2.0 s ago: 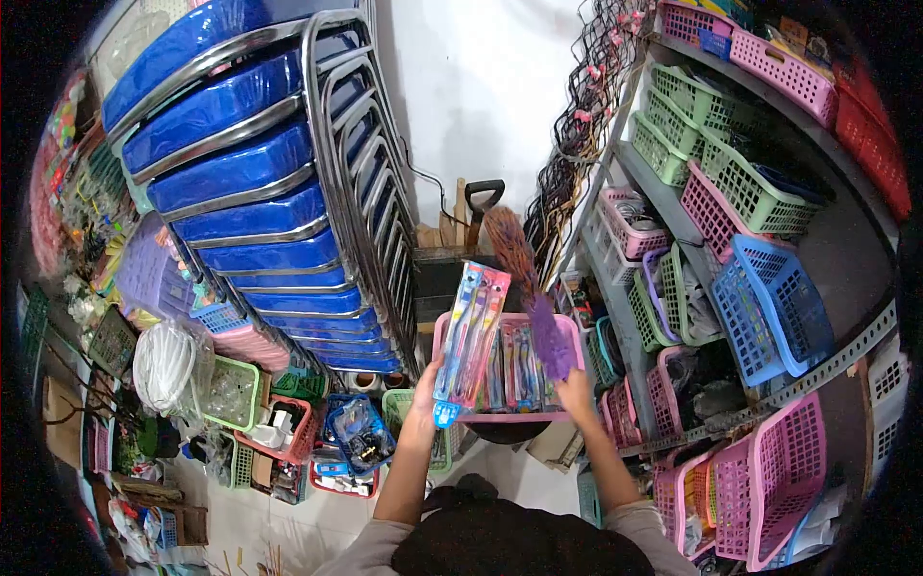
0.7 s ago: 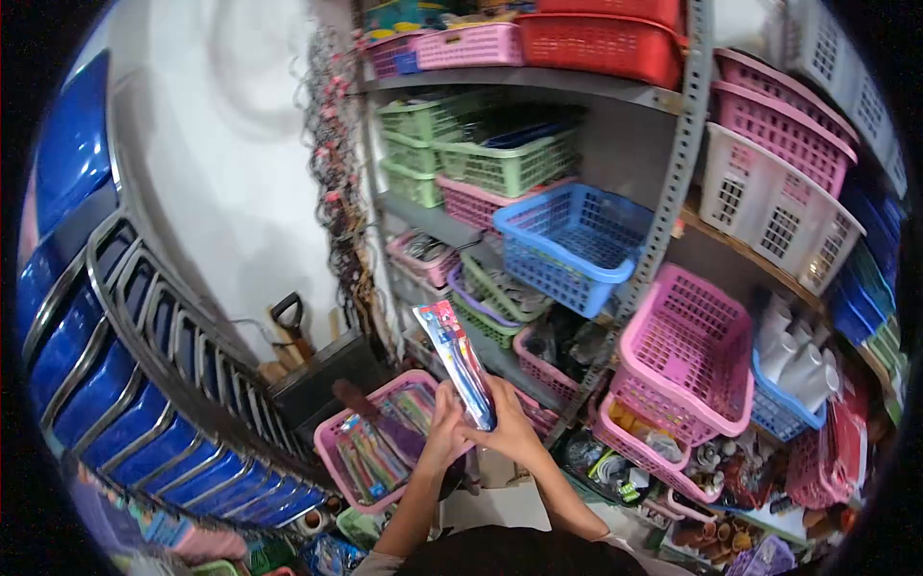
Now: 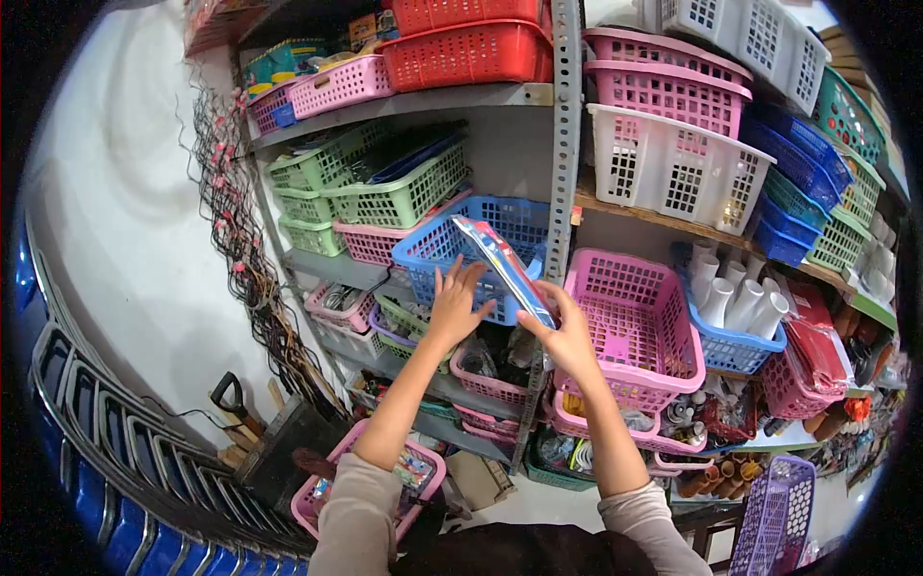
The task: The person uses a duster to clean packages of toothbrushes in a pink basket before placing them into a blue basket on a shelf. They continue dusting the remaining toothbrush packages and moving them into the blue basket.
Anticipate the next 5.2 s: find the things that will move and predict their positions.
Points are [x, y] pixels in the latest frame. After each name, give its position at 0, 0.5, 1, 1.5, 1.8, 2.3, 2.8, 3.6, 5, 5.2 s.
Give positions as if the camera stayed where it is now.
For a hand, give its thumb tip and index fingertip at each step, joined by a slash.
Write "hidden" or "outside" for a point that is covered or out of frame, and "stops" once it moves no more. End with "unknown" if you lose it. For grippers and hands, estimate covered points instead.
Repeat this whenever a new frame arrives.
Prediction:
purple and brown duster: [326, 471] [326, 471] [326, 471] [326, 471] [326, 471] [326, 471] [326, 471] [326, 471] [320, 474] [306, 481]
blue plastic basket: [476, 256] [456, 282] [444, 306] [443, 306] [442, 294] [466, 256] [481, 249] stops
bundle of pink and blue toothbrush packs: [506, 271] [482, 255] [449, 293] [446, 303] [469, 250] [469, 250] [469, 250] hidden hidden hidden
bundle of green and pink toothbrush packs: hidden hidden hidden hidden hidden hidden hidden hidden [317, 512] [295, 501]
left hand: [493, 302]/[480, 269] [456, 362]/[450, 343] [425, 400]/[423, 386] [425, 400]/[422, 386] [429, 383]/[423, 364] [458, 314]/[457, 300] [467, 287]/[473, 265] [399, 455]/[377, 437] [345, 537]/[325, 528] [307, 536]/[313, 525]
right hand: [521, 316]/[537, 286] [504, 285]/[515, 261] [458, 311]/[452, 286] [469, 335]/[455, 304] [428, 349]/[434, 339] [482, 316]/[480, 304] [504, 291]/[493, 265] [400, 450]/[394, 426] [414, 478]/[395, 462] [412, 470]/[387, 456]

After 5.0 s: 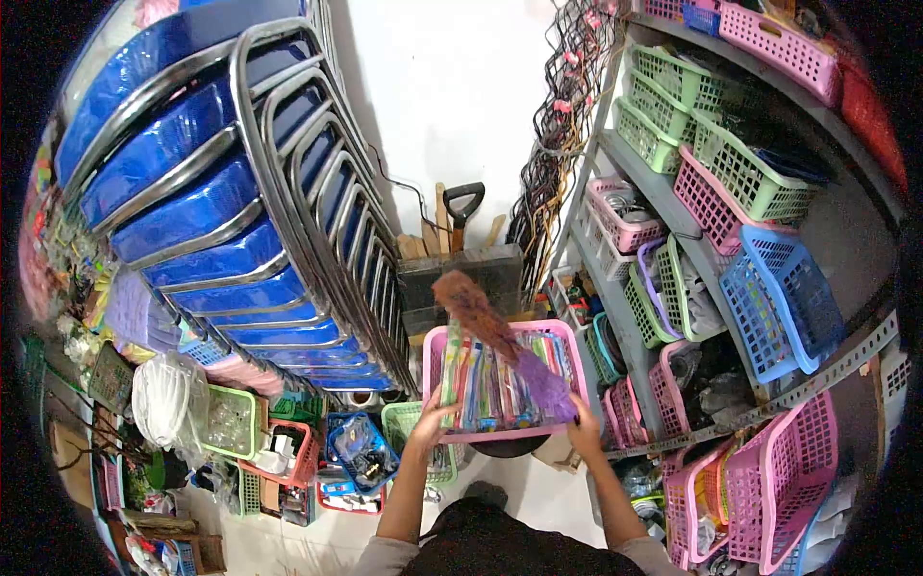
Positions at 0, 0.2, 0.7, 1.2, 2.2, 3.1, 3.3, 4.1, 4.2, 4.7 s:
purple and brown duster: [508, 348] [500, 353] [477, 408] [474, 433] [494, 391] [490, 391] [522, 343] [478, 398] [488, 363] [518, 354]
bundle of green and pink toothbrush packs: [457, 366] [453, 349] [438, 332] [446, 332] [458, 362] [446, 369] [446, 381] [443, 376] [452, 394] [473, 385]
left hand: [458, 408]/[446, 382] [431, 383]/[446, 377] [410, 371]/[436, 372] [410, 372]/[443, 367] [444, 392]/[448, 365] [411, 380]/[433, 367] [414, 380]/[436, 369] [414, 389]/[433, 383] [423, 391]/[444, 387] [444, 398]/[462, 395]
right hand: [567, 418]/[570, 392] [583, 418]/[580, 389] [593, 415]/[588, 386] [588, 424]/[584, 398] [601, 417]/[601, 396] [588, 425]/[591, 404] [599, 412]/[604, 393] [559, 434]/[560, 415] [552, 424]/[555, 405] [528, 414]/[544, 403]

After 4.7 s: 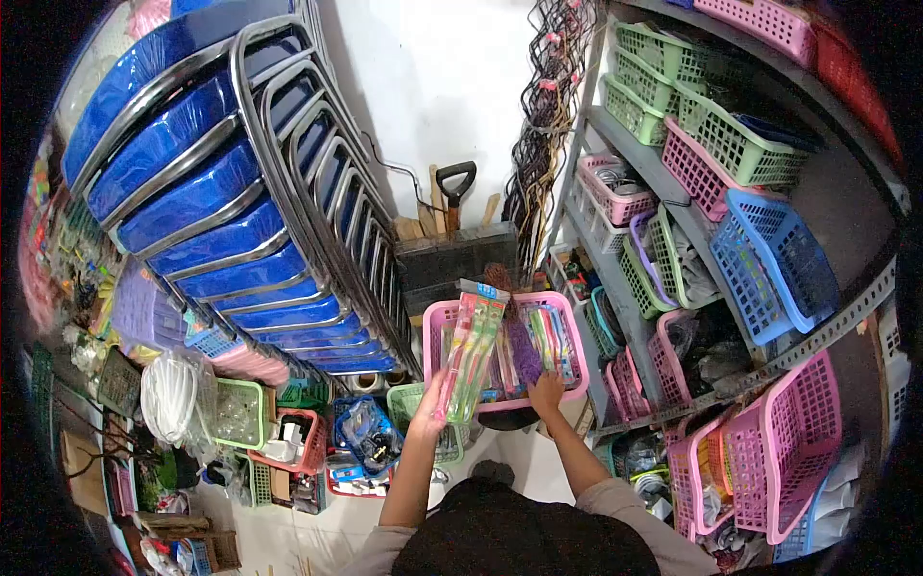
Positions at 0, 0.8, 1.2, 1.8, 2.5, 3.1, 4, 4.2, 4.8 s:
purple and brown duster: [515, 324] [549, 324] stops
blue plastic basket: [772, 265] [772, 265] [772, 265] [770, 265] [719, 277] [698, 284] [741, 269] [757, 269] [773, 267]
bundle of green and pink toothbrush packs: [469, 350] [651, 320] [764, 319] [826, 302] [771, 269] [736, 290] [821, 288] stops
left hand: [443, 366]/[460, 364] [611, 343]/[619, 324] [717, 336]/[729, 316] [770, 323]/[784, 291] [665, 347]/[682, 330] [624, 353]/[641, 337] [709, 312]/[725, 301] [746, 300]/[765, 290] [743, 331]/[758, 290]
right hand: [528, 384]/[543, 373] [607, 380]/[646, 341] [725, 373]/[756, 344] [802, 353]/[819, 335] [770, 299]/[776, 277] [737, 320]/[735, 294] [724, 343]/[740, 331] [766, 334]/[776, 326] [755, 344]/[779, 319]

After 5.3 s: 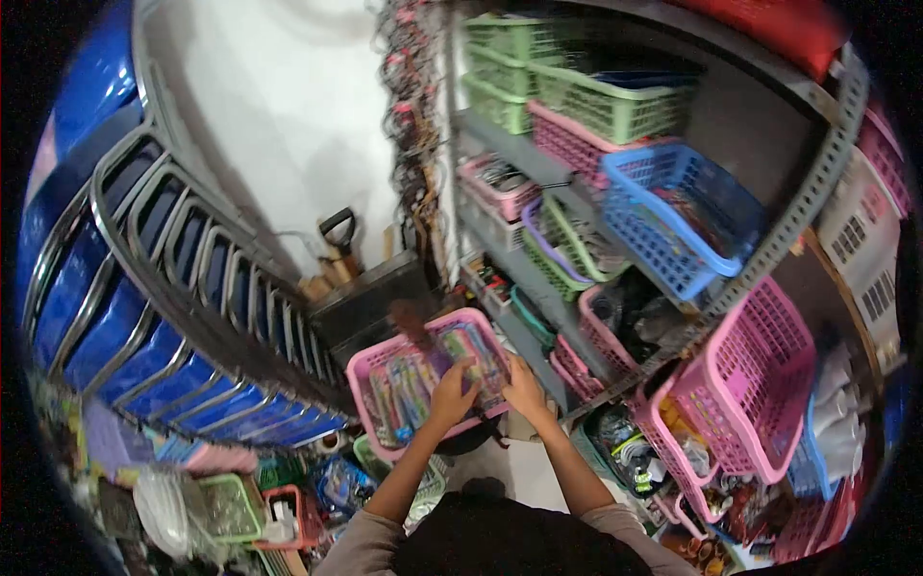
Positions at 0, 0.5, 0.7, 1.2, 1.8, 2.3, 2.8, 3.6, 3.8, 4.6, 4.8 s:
purple and brown duster: [430, 347] [420, 352] [421, 350] [425, 349] [452, 376] [425, 369] [398, 432] [391, 448] [390, 349] [391, 352] [385, 459]
bundle of red and multicolor toothbrush packs: hidden [408, 388] [408, 388] [418, 378] [412, 372] [346, 338] [326, 337] [347, 339] [346, 371] [346, 367] [326, 355]
left hand: [478, 383]/[470, 361] [418, 426]/[405, 414] [430, 417]/[420, 408] [446, 393]/[436, 394] [405, 384]/[403, 382] [343, 374]/[352, 360] [313, 375]/[338, 358] [326, 376]/[342, 364] [323, 380]/[343, 366] [331, 381]/[351, 362] [325, 372]/[360, 350]
right hand: [499, 378]/[506, 349] [464, 406]/[474, 388] [467, 405]/[474, 391] [466, 405]/[468, 393] [496, 419]/[497, 411] [540, 391]/[541, 363] [553, 376]/[546, 356] [539, 385]/[529, 367] [541, 368]/[536, 350] [536, 370]/[533, 348] [529, 398]/[518, 380]

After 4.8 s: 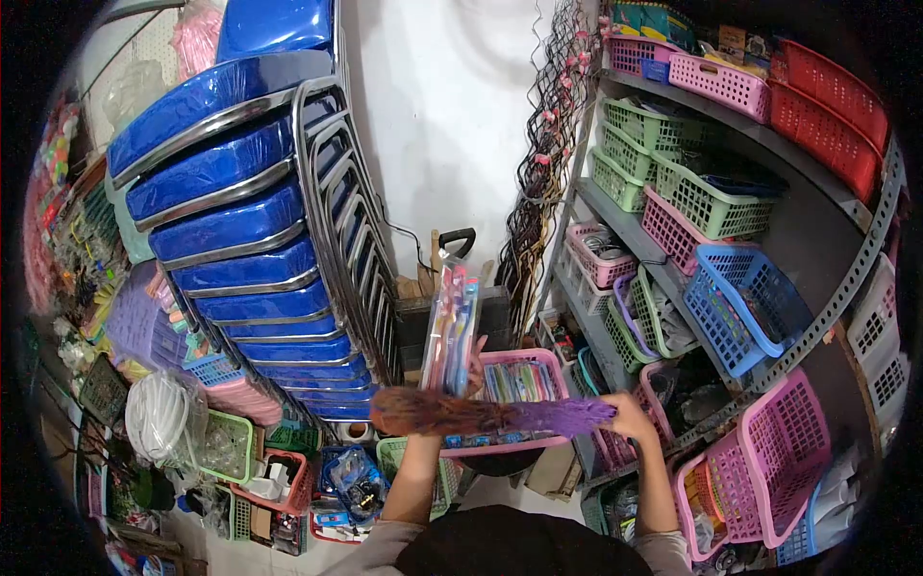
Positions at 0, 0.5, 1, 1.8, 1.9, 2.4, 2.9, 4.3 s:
purple and brown duster: [493, 416] [504, 401] [504, 370] [517, 345] [518, 343] [502, 345] [501, 378] [528, 369]
bundle of red and multicolor toothbrush packs: [451, 328] [445, 345] [449, 354] [450, 375] [451, 374] [458, 380] [461, 386] [757, 365]
left hand: [440, 345]/[476, 337] [431, 361]/[448, 360] [419, 356]/[443, 346] [424, 353]/[461, 347] [425, 354]/[460, 348] [442, 373]/[465, 365] [442, 384]/[466, 376] [723, 365]/[729, 345]
right hand: [597, 420]/[593, 403] [602, 414]/[600, 394] [593, 407]/[594, 389] [594, 404]/[593, 387] [590, 408]/[587, 389] [538, 414]/[545, 397] [512, 426]/[526, 421] [728, 417]/[751, 397]

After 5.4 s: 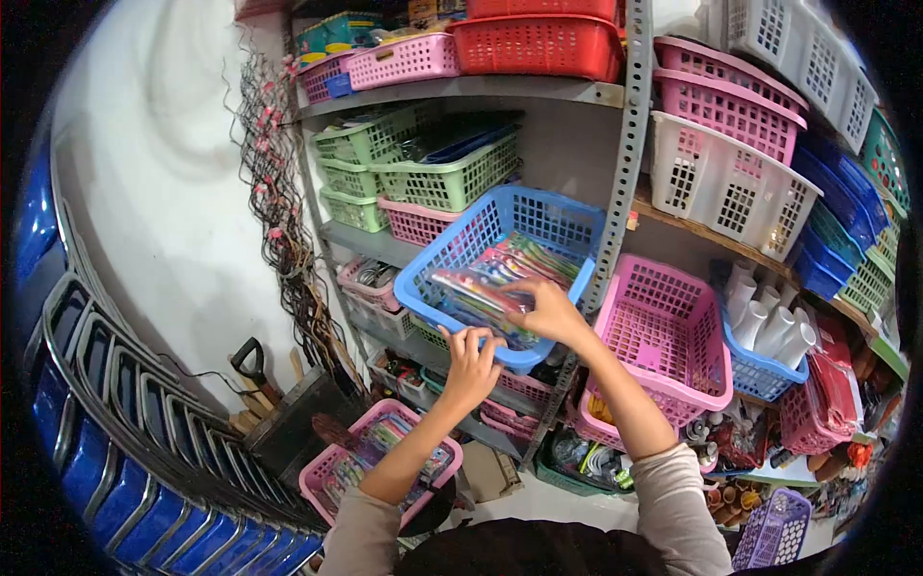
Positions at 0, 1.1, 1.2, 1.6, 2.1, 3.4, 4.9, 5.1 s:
purple and brown duster: [362, 449] [362, 449] [362, 449] [362, 449] [362, 449] [360, 449] [355, 497] [329, 412]
blue plastic basket: [502, 274] [502, 270] [506, 266] [527, 247] stops
bundle of pastel toothbrush packs: hidden hidden hidden hidden hidden [363, 484] [298, 452] [317, 463]
left hand: [498, 362]/[500, 345] [498, 332]/[480, 310] [500, 323]/[480, 301] [523, 316]/[522, 278] [468, 394]/[463, 367] [391, 502]/[370, 501] [303, 492]/[304, 471] [309, 491]/[307, 473]
right hand: [512, 318]/[507, 288] [485, 316]/[484, 298] [499, 320]/[494, 296] [557, 295]/[546, 263] [470, 387]/[472, 365] [413, 485]/[414, 464] [438, 454]/[426, 437] [431, 438]/[422, 419]

